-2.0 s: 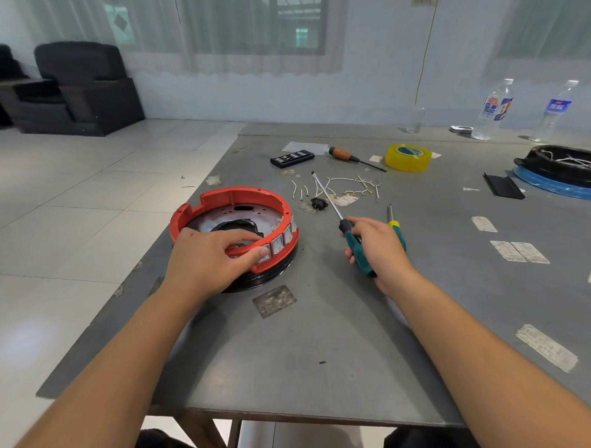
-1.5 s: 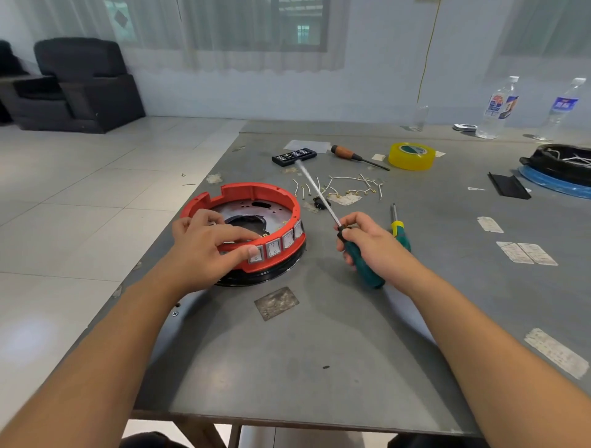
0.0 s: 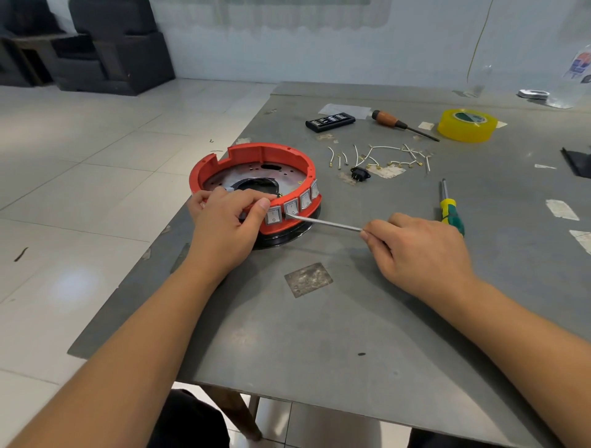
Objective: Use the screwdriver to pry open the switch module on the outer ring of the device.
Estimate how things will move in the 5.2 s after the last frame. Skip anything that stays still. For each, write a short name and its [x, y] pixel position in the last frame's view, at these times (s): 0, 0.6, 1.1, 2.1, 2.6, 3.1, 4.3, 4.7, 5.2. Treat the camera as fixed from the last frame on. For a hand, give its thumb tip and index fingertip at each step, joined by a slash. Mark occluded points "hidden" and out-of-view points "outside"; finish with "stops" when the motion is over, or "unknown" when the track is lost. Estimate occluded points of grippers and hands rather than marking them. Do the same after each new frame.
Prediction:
teal-handled flathead screwdriver: [364, 231] [359, 209] [354, 204] [337, 212] [349, 222] [360, 220] [356, 214] [362, 220] [355, 213]
left hand: [262, 195]/[276, 194] [260, 194]/[276, 198] [277, 204]/[276, 205] [273, 204]/[274, 205] [273, 204]/[275, 204] [273, 204]/[274, 202] [262, 198]/[276, 199] [261, 219]/[267, 206] [261, 218]/[268, 204]
right hand: [367, 230]/[377, 239] [362, 204]/[363, 209] [356, 200]/[355, 206] [339, 206]/[339, 209] [351, 214]/[355, 222] [362, 212]/[365, 218] [358, 206]/[359, 209] [366, 212]/[371, 218] [359, 206]/[359, 211]

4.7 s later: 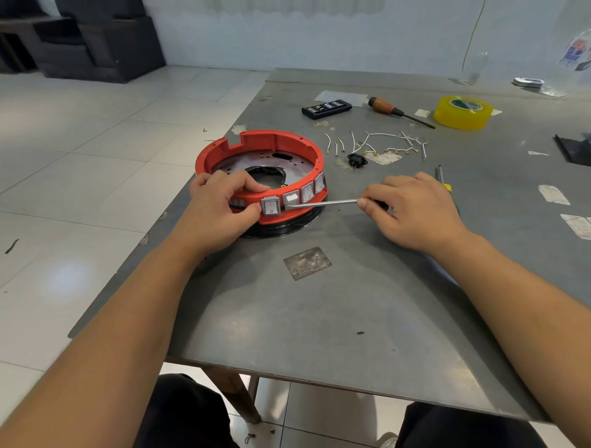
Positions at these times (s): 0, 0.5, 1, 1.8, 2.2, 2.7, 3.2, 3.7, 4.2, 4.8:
teal-handled flathead screwdriver: [361, 200] [354, 194] [349, 190] [356, 216] [329, 236] [340, 222] [340, 222] [340, 222] [340, 222] [344, 226]
small gray switch module: [271, 206] [271, 206] [271, 206] [271, 206] [271, 206] [275, 210] [363, 164] [383, 164] stops
left hand: [259, 204]/[265, 190] [259, 202]/[266, 188] [272, 199]/[274, 183] [271, 201]/[271, 187] [277, 199]/[276, 186] [275, 203]/[262, 191] [263, 192]/[271, 195] [273, 197]/[270, 197] [278, 201]/[274, 189] [301, 186]/[292, 179]
right hand: [364, 196]/[368, 203] [357, 190]/[356, 196] [352, 187]/[351, 194] [355, 214]/[359, 215] [321, 240]/[332, 232] [273, 219]/[274, 195] [346, 168]/[345, 159] [377, 168]/[385, 157] [352, 179]/[354, 180] [344, 230]/[337, 228]

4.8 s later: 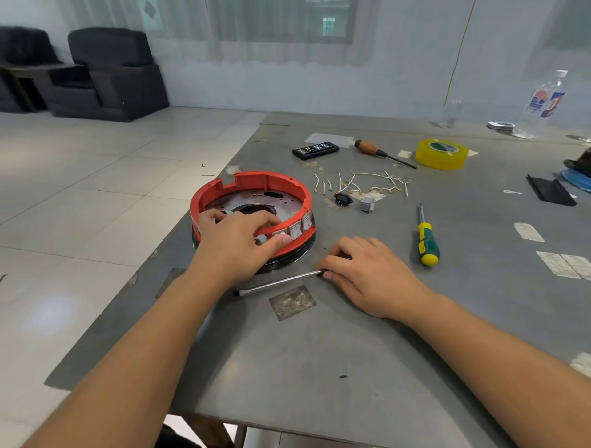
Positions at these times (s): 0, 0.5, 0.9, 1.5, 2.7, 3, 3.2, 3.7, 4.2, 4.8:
round red and black device: [253, 218] [243, 218] stops
teal-handled flathead screwdriver: [319, 272] [336, 243] [337, 248] [340, 247] [335, 230] [330, 226] [331, 231] [336, 247] [333, 240] [324, 224]
left hand: [286, 227]/[279, 219] [261, 247]/[259, 220] [251, 240]/[253, 218] [247, 234]/[254, 220] [237, 220]/[253, 219] [239, 222]/[255, 215] [250, 234]/[254, 224] stops
right hand: [328, 270]/[322, 266] [351, 240]/[353, 243] [351, 240]/[357, 244] [357, 238]/[365, 243] [345, 225]/[345, 221] [340, 222]/[338, 218] [344, 226]/[343, 224] [348, 240]/[348, 240] [345, 234]/[346, 231] [334, 220]/[334, 215]

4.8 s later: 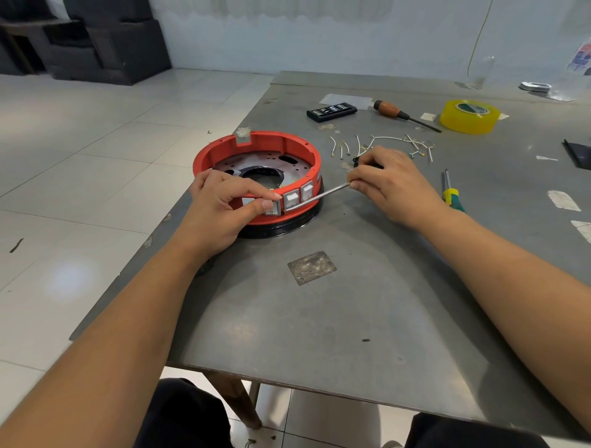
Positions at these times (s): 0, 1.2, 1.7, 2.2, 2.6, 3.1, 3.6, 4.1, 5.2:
teal-handled flathead screwdriver: [351, 184] [348, 201] [355, 204] [372, 208] [336, 242] [333, 234] [333, 234] [333, 234] [350, 235]
small gray switch module: [272, 206] [272, 206] [272, 206] [272, 206] [272, 206] [283, 205] [289, 207] [392, 155] [391, 165]
left hand: [267, 200]/[274, 188] [265, 194]/[276, 186] [264, 197]/[273, 187] [264, 194]/[274, 183] [274, 191]/[282, 182] [275, 194]/[275, 185] [275, 195]/[272, 183] [264, 187]/[276, 185] [285, 193]/[279, 184]
right hand: [355, 184]/[355, 179] [355, 200]/[354, 198] [357, 203]/[355, 201] [375, 206]/[371, 208] [335, 241]/[338, 232] [278, 223]/[287, 182] [283, 219]/[286, 199] [387, 159]/[391, 148] [337, 249]/[334, 229]

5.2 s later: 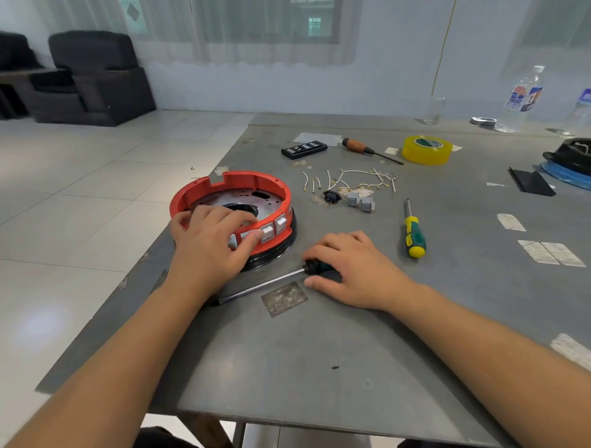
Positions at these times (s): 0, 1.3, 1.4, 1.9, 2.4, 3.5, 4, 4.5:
round red and black device: [233, 218] [230, 220] [229, 220] [219, 217] [223, 218] [230, 222] stops
teal-handled flathead screwdriver: [300, 271] [336, 239] [335, 239] [334, 235] [333, 235] [318, 217] [335, 239] [305, 235]
left hand: [256, 230]/[251, 221] [246, 245]/[245, 220] [244, 242]/[245, 219] [243, 234]/[238, 214] [246, 237]/[241, 216] [237, 231]/[247, 222] stops
right hand: [307, 279]/[305, 261] [344, 232]/[347, 236] [346, 231]/[349, 235] [343, 230]/[349, 233] [341, 232]/[341, 231] [326, 213]/[320, 212] [342, 232]/[340, 239] [309, 229]/[306, 232]

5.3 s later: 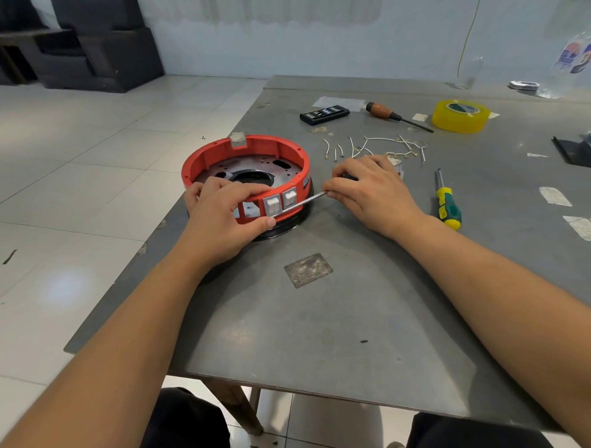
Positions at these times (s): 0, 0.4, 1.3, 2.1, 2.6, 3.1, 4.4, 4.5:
round red and black device: [247, 186] [245, 185] [247, 184] [244, 184] [245, 185] [244, 185] [258, 181] [259, 182]
teal-handled flathead screwdriver: [329, 192] [325, 192] [343, 237] [350, 229] stops
small gray switch module: [272, 205] [272, 205] [272, 205] [272, 206] [272, 208] [271, 208] [400, 156] [398, 157]
left hand: [272, 215]/[267, 181] [268, 209]/[264, 178] [253, 191]/[265, 185] [256, 190]/[268, 185] [256, 188]/[267, 183] [255, 194]/[267, 185] [274, 206]/[274, 192] [274, 207]/[273, 193]
right hand: [333, 189]/[332, 187] [329, 192]/[330, 189] [342, 238]/[328, 227] [276, 209]/[279, 193] [277, 207]/[277, 194] [277, 215]/[269, 198] [397, 161]/[397, 158] [397, 159]/[395, 158]

